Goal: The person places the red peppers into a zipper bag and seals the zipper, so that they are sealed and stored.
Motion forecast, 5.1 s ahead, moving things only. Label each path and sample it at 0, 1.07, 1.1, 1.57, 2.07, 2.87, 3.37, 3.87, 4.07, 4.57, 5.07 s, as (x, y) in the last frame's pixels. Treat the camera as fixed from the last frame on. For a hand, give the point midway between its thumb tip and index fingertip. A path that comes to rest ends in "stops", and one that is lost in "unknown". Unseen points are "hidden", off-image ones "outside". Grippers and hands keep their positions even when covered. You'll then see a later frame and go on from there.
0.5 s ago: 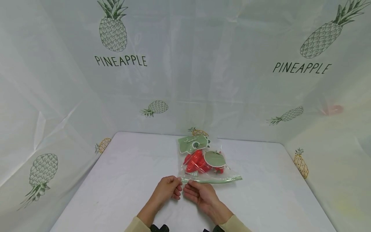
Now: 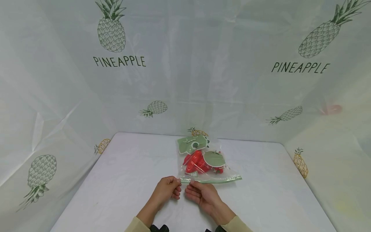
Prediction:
left hand: (182, 186) (180, 186) (180, 186) (180, 186) (180, 186) (178, 184) (177, 184) (176, 183) (174, 183) (174, 188) (175, 188)
right hand: (190, 185) (197, 185) (197, 186) (201, 185) (204, 185) (211, 184) (220, 184) (227, 184) (231, 184) (232, 190) (233, 191)

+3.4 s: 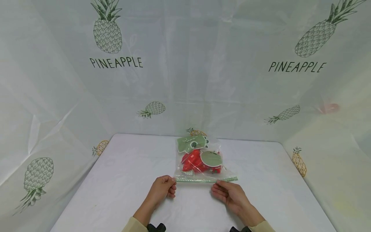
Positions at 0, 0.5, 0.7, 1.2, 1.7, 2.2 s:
right hand: (218, 184) (226, 184) (230, 184) (230, 190) (232, 191) unknown

